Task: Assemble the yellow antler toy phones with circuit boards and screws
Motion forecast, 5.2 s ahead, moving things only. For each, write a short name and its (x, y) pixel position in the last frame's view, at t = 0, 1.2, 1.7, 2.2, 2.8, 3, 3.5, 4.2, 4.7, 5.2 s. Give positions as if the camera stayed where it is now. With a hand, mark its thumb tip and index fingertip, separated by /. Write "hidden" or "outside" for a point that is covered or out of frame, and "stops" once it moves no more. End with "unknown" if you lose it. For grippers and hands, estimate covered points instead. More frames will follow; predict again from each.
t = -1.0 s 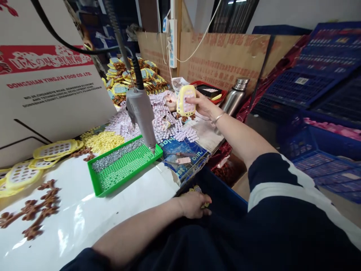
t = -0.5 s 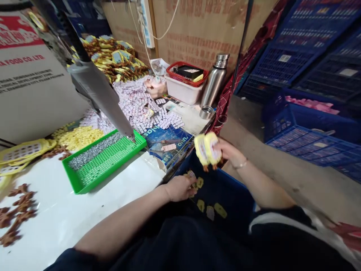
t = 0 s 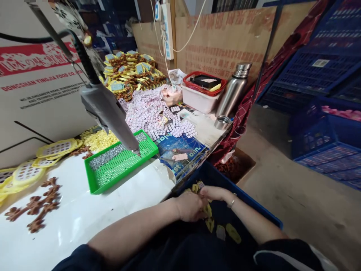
pair of yellow antler toy phones: hidden hidden hidden (162, 100) (158, 116) (158, 115) (163, 104) (221, 187) hidden hidden
left hand: (205, 218)/(206, 207) (199, 208)/(202, 205) (206, 211)/(208, 200) (209, 212)/(212, 202) (209, 214)/(211, 205) (209, 214)/(211, 205) (208, 212)/(210, 203) (206, 220)/(206, 212) (204, 222)/(207, 209) (209, 209)/(213, 201)

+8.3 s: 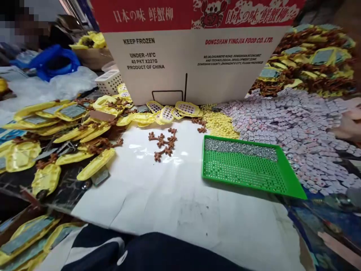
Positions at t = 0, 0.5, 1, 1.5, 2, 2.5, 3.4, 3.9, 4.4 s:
yellow phone shell with wired circuit board: (131, 119) (131, 119) (131, 119) (122, 115) (111, 116) (150, 239) (156, 223) (155, 216) (155, 205)

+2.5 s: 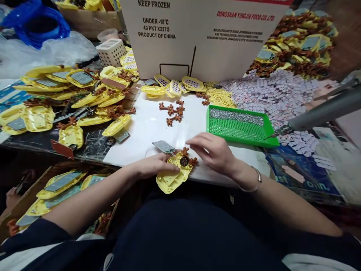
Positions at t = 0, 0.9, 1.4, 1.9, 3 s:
yellow phone shell with wired circuit board: (174, 172) (176, 165) (175, 160) (174, 154) (172, 157)
left hand: (183, 173)/(186, 164) (189, 168)/(190, 160) (186, 164)/(187, 156) (186, 134)/(178, 145) (165, 142)/(159, 144)
right hand: (190, 147)/(184, 146) (186, 158)/(189, 152) (192, 153)/(188, 150) (197, 163)/(196, 163) (188, 154)/(188, 158)

